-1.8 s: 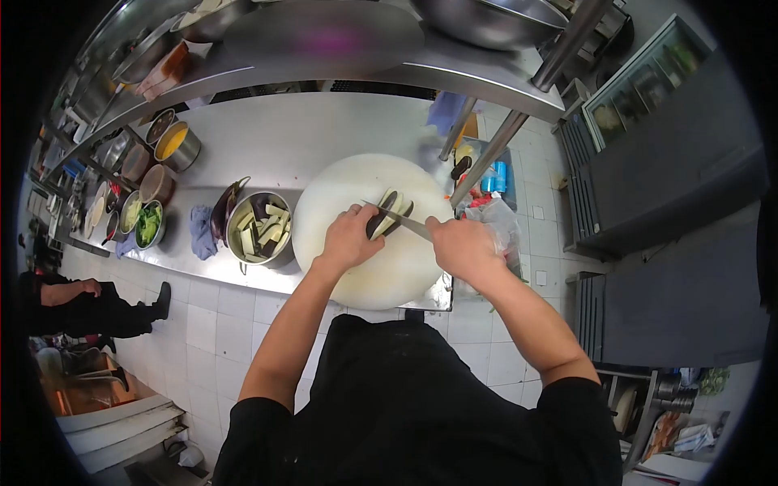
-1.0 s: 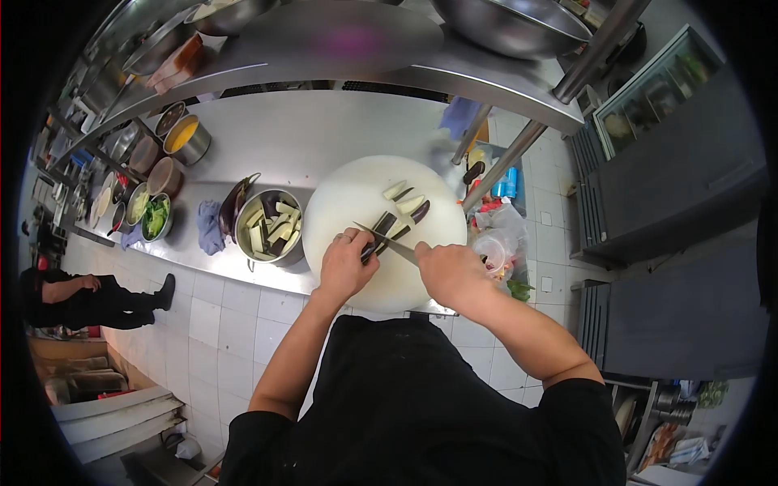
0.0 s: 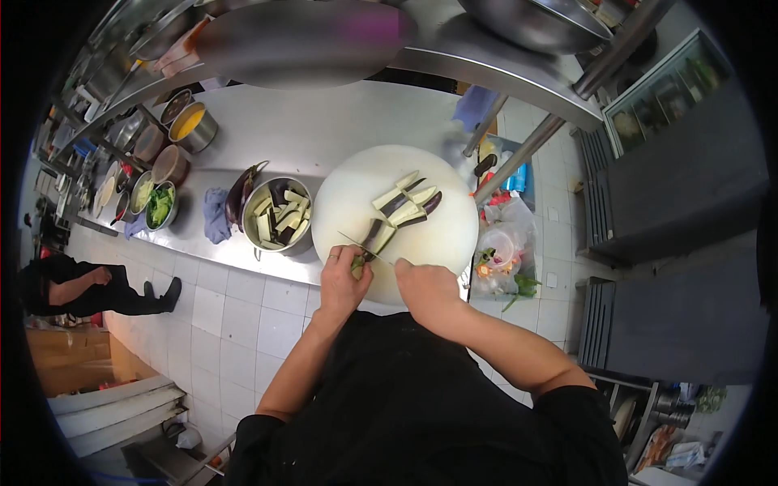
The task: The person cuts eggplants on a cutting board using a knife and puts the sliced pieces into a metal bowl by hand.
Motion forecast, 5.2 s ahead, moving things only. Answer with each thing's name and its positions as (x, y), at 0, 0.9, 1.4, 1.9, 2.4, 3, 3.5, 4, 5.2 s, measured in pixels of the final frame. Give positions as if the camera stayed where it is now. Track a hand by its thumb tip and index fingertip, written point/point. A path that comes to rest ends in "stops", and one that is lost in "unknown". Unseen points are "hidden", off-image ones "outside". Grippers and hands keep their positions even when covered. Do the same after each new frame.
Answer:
large kitchen knife: (374, 256) (470, 301) (439, 249) (348, 233) (390, 224) (387, 218) (452, 226) (436, 200) (455, 218)
purple eggplant: (389, 222) (406, 208) (413, 182) (316, 172) hidden hidden hidden hidden hidden
purple eggplant: hidden hidden hidden hidden (230, 197) (191, 137) (393, 211) (392, 210) (397, 215)
left hand: (364, 266)/(359, 253) (398, 245)/(369, 197) (438, 193)/(407, 164) (334, 174)/(315, 155) (232, 213)/(221, 214) (214, 131)/(190, 114) (408, 225)/(393, 194) (387, 219)/(381, 213) (389, 232)/(385, 210)
right hand: (413, 289)/(413, 277) (482, 326)/(484, 322) (440, 266)/(443, 266) (342, 241)/(350, 240) (390, 245)/(396, 244) (390, 244)/(399, 244) (456, 248)/(464, 248) (432, 216)/(441, 222) (464, 244)/(471, 245)

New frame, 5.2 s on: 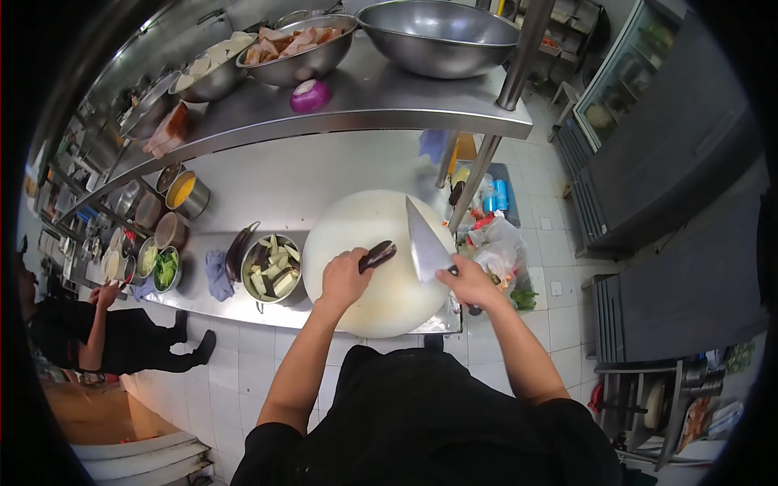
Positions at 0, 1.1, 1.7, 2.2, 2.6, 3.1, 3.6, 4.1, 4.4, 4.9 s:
large kitchen knife: (428, 249) (387, 298) (399, 258) (368, 259) (372, 292) (351, 278) (412, 304) (429, 283) (384, 275) (334, 264)
purple eggplant: (376, 255) (367, 254) (361, 256) (360, 253) (360, 255) (356, 251) (373, 238) (364, 237) (358, 226) (267, 267)
left hand: (370, 272)/(364, 253) (361, 263)/(356, 263) (355, 266)/(348, 259) (358, 278)/(350, 262) (345, 297)/(335, 286) (342, 298)/(334, 291) (387, 248)/(342, 199) (335, 228)/(320, 220) (379, 228)/(348, 215) (293, 268)/(277, 252)
right hand: (439, 271)/(448, 271) (394, 311)/(403, 307) (428, 277)/(432, 267) (403, 267)/(401, 260) (411, 304)/(410, 298) (384, 298)/(383, 291) (430, 321)/(440, 319) (437, 302)/(444, 305) (371, 280)/(377, 278) (344, 284)/(350, 285)

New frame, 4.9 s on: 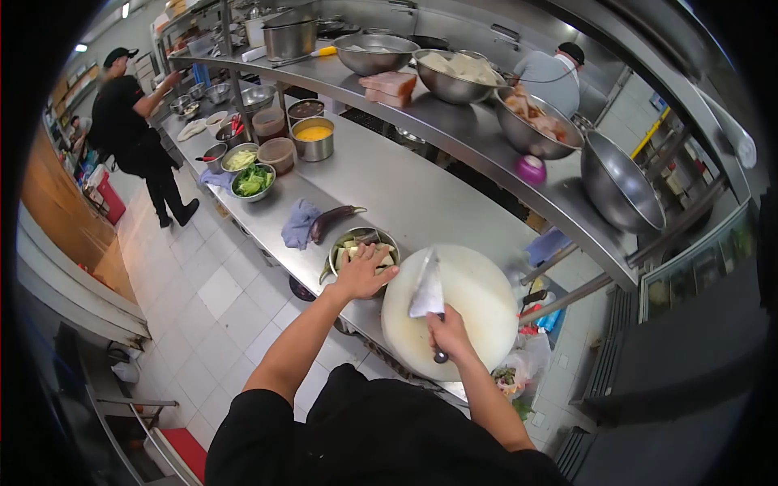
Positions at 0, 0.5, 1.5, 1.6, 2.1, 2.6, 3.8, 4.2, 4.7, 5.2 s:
large kitchen knife: (430, 293) (448, 298) (496, 332) (497, 326) (487, 304) (467, 313) (495, 307) (477, 309) (471, 324) (449, 336)
purple eggplant: (331, 220) (333, 216) (453, 302) (451, 300) (449, 296) (452, 296) (455, 303) (454, 299) (459, 297) (456, 292)
left hand: (390, 271)/(383, 249) (327, 233)/(312, 221) (460, 317)/(467, 290) (453, 308)/(456, 285) (444, 301)/(441, 292) (445, 301)/(444, 294) (444, 315)/(442, 297) (443, 309)/(443, 296) (450, 304)/(446, 294) (447, 297)/(444, 290)
right hand: (428, 313)/(430, 317) (444, 317)/(448, 321) (492, 352)/(494, 357) (492, 347)/(494, 353) (481, 320)/(482, 328) (467, 328)/(471, 333) (496, 327)/(502, 328) (480, 325)/(486, 330) (475, 337)/(482, 334) (456, 354)/(459, 358)

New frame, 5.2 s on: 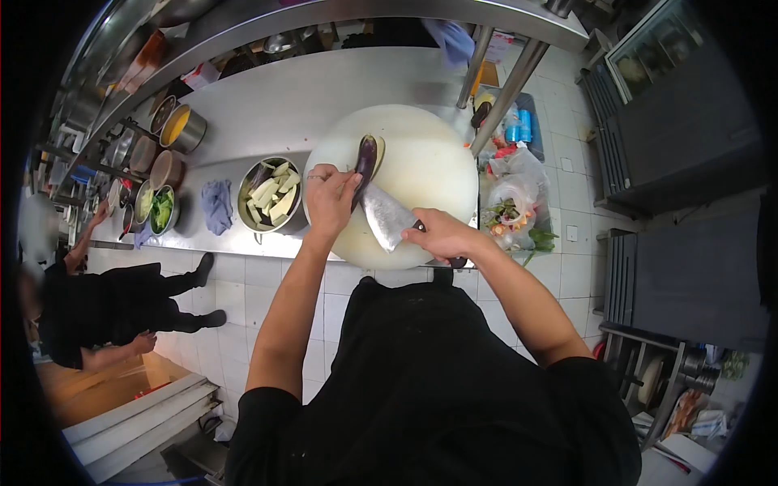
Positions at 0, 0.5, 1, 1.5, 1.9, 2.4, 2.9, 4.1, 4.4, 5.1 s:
large kitchen knife: (388, 217) (450, 204) (392, 179) (380, 164) (353, 205) (332, 190) (451, 246) (359, 191) (360, 188) (380, 184)
purple eggplant: (366, 165) (356, 169) (370, 167) (366, 172) (362, 169) (380, 157) (372, 161) (265, 188) hidden hidden
purple eggplant: hidden hidden hidden hidden hidden hidden hidden (240, 231) (244, 211) (261, 154)
left hand: (359, 177)/(352, 172) (348, 169)/(337, 160) (364, 195)/(358, 176) (348, 215)/(337, 195) (345, 217)/(337, 208) (422, 195)/(409, 171) (379, 183)/(333, 142) (285, 183)/(261, 166) (224, 208)/(219, 197) (252, 184)/(253, 173)
right hand: (405, 234)/(417, 234) (470, 223)/(482, 214) (440, 200)/(439, 192) (416, 183)/(421, 175) (399, 231)/(399, 223) (383, 229)/(379, 216) (466, 276)/(468, 275) (372, 212)/(376, 213) (376, 206)/(384, 208) (396, 200)/(403, 201)

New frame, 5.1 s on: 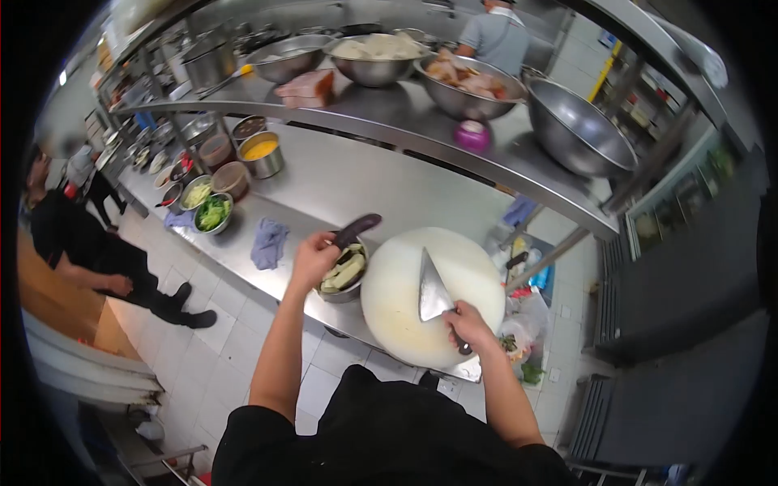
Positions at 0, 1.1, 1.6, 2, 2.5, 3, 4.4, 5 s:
large kitchen knife: (434, 294) (455, 310) (443, 342) (484, 356) (474, 275) (460, 294) (452, 300) (433, 316)
purple eggplant: (354, 230) (439, 295) (438, 297) (439, 297) (441, 290) (444, 287) (433, 286) (428, 281)
left hand: (334, 250)/(335, 239) (430, 299)/(428, 299) (426, 294)/(424, 289) (427, 296)/(422, 279) (430, 299)/(434, 286) (437, 294)/(438, 285) (421, 306)/(421, 290) (400, 317)/(398, 306)
right hand: (443, 311)/(446, 313) (459, 327)/(465, 330) (453, 359)/(462, 358) (501, 379)/(503, 375) (477, 298)/(486, 302) (465, 312)/(475, 315) (484, 320)/(481, 312) (468, 337)/(467, 329)

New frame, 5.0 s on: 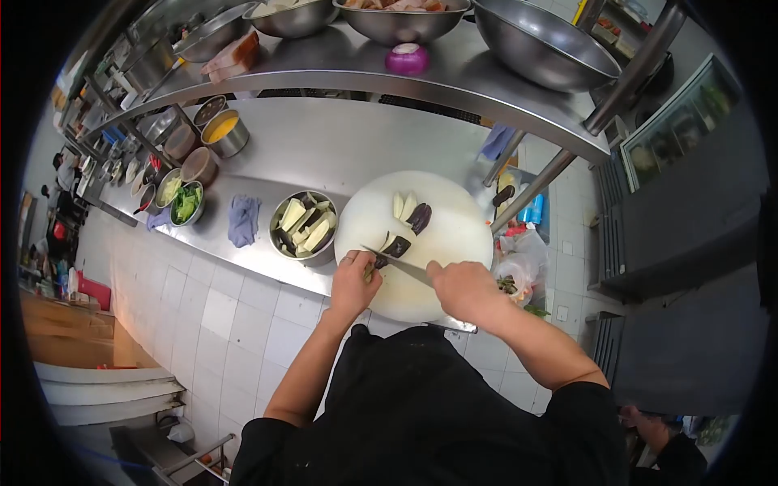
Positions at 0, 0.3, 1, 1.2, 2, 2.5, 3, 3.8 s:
large kitchen knife: (407, 267) (389, 261) (473, 313) (475, 299) (388, 233) (429, 215) stops
metal bowl of eggplant pieces: (303, 226) (303, 226) (303, 226) (303, 226) (303, 226) (303, 226) (303, 226) (264, 271)
purple eggplant: (401, 230) (400, 230) (416, 225) (405, 214) (301, 220) hidden hidden hidden
left hand: (376, 273)/(372, 261) (376, 273)/(372, 262) (415, 248)/(386, 196) (375, 235)/(367, 209) (309, 223)/(281, 207) (307, 219)/(289, 202) (304, 226)/(289, 200) (234, 278)/(226, 246)
right hand: (448, 288)/(447, 278) (422, 280)/(422, 273) (483, 340)/(487, 333) (482, 323)/(484, 324) (392, 252)/(402, 251) (369, 244)/(377, 214) (290, 221)/(295, 199) (281, 263)/(279, 266)

